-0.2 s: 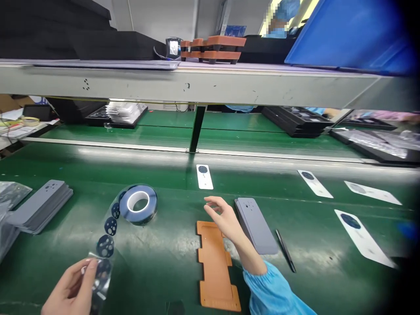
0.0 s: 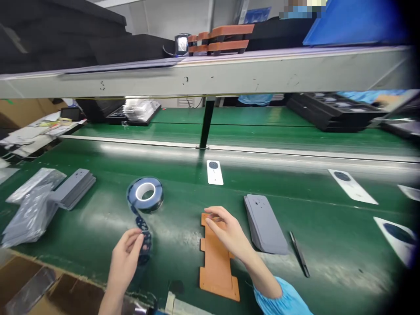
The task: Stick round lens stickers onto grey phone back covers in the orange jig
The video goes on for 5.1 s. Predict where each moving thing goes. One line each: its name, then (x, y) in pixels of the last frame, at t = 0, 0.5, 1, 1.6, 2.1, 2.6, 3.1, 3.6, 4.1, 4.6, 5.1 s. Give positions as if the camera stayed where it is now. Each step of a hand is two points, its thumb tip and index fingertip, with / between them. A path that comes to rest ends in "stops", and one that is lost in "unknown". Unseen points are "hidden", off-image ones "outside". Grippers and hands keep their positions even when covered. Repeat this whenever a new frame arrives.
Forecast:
round black lens sticker: hidden (153, 241) (157, 229) (211, 237) (211, 221) (215, 223) (216, 231) stops
clear sticker strip on blue roll: (142, 232) (144, 230) (149, 221) (156, 218) (146, 218) stops
left hand: (145, 235)/(141, 234) (152, 234)/(151, 231) (154, 226)/(153, 221) (199, 229)/(199, 226) (212, 219)/(209, 227) (209, 221)/(205, 216) (207, 229)/(204, 220) stops
right hand: (208, 219)/(204, 214) (198, 258)/(191, 254) (168, 248)/(162, 249) (218, 238)/(215, 238) (242, 241)/(235, 230) (222, 221)/(219, 220) (222, 225)/(218, 224) (222, 225)/(219, 224) (224, 226)/(224, 227) (227, 234)/(225, 227) (267, 222)/(275, 217)

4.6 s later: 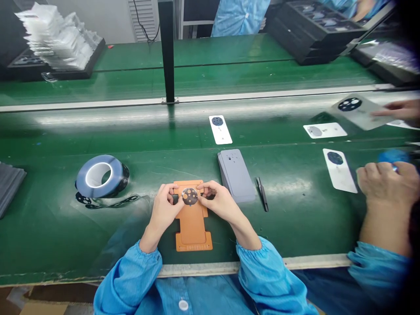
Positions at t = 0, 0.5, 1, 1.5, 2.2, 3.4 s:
grey and white phone back cover: (238, 174) (238, 175) (236, 182) (193, 215) stops
left hand: (180, 198)/(179, 190) (179, 199)/(179, 190) (176, 197)/(176, 193) (182, 213)/(184, 200) (182, 233)/(188, 212) (179, 222)/(177, 206)
right hand: (200, 197)/(198, 190) (239, 176)/(246, 168) (242, 185)/(246, 171) (201, 220)/(197, 188) (198, 213)/(190, 185) (199, 221)/(196, 200)

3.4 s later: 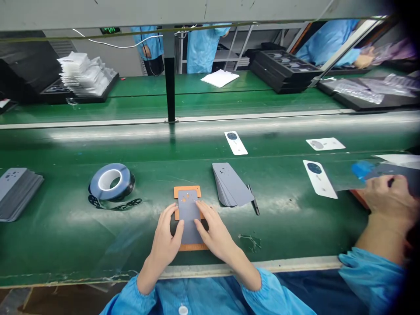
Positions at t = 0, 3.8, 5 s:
grey and white phone back cover: (190, 217) (207, 148) (207, 148)
clear sticker strip on blue roll: (115, 206) (87, 227) (126, 226)
left hand: (179, 221)/(178, 208) (105, 246)/(74, 242) (134, 239)/(140, 239)

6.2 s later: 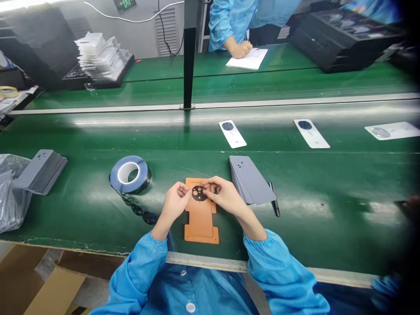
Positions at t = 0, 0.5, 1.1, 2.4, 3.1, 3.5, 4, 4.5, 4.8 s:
grey and white phone back cover: (253, 179) (253, 179) (253, 179) (251, 179) (203, 204) (201, 207) stops
left hand: (190, 192)/(188, 192) (191, 193)/(188, 193) (191, 193)/(189, 193) (189, 193)/(195, 187) (179, 218)/(177, 202) (194, 226)/(185, 202) (195, 226)/(191, 201) stops
right hand: (205, 191)/(203, 186) (207, 189)/(204, 185) (206, 191)/(208, 185) (249, 177)/(255, 172) (209, 211)/(207, 178) (210, 208)/(200, 183) (206, 214)/(194, 193) (200, 209)/(192, 191) (206, 214)/(198, 194)

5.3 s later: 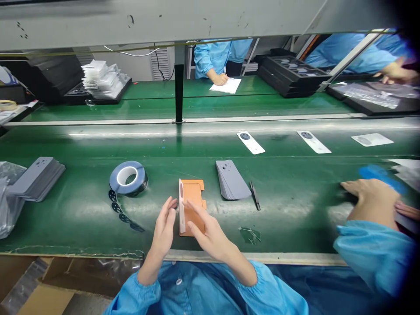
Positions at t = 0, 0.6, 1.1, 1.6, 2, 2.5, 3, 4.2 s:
grey and white phone back cover: (182, 207) (186, 176) (199, 147) stops
round black lens sticker: hidden (183, 164) (199, 141) (203, 142) stops
round black lens sticker: hidden hidden hidden (138, 223) (148, 220) (194, 191) stops
clear sticker strip on blue roll: (123, 218) (123, 218) (130, 216) (134, 211) (139, 211) (147, 204) (140, 193) (140, 193)
left hand: (174, 209)/(172, 197) (155, 214)/(141, 198) (133, 225)/(130, 218) (135, 219)/(141, 215) (138, 214)/(140, 209) (132, 185)/(134, 184) (181, 195)/(183, 190) (185, 192)/(182, 190)
right hand: (192, 219)/(187, 199) (187, 186)/(186, 177) (195, 156)/(196, 152) (146, 222)/(137, 217) (159, 223)/(154, 225) (197, 196)/(198, 192) (197, 193)/(196, 184) (199, 189)/(200, 181)

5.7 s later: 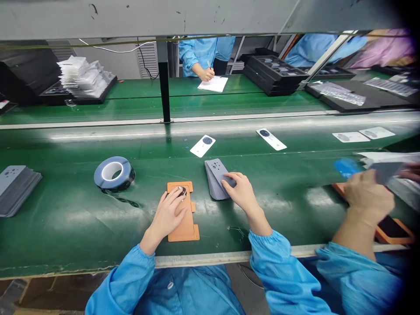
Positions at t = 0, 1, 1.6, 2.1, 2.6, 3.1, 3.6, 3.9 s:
grey and white phone back cover: (220, 178) (220, 178) (220, 178) (221, 178) (202, 198) (181, 210) stops
left hand: (183, 208)/(187, 198) (191, 213)/(189, 203) (178, 207)/(182, 199) (162, 209)/(162, 206) (170, 221)/(164, 203) (178, 227)/(167, 203) stops
right hand: (224, 181)/(223, 177) (218, 181)/(218, 173) (188, 193)/(189, 193) (218, 170)/(223, 165) (205, 185)/(208, 161) (187, 202)/(181, 187) (175, 213)/(169, 199) (172, 206)/(168, 193)

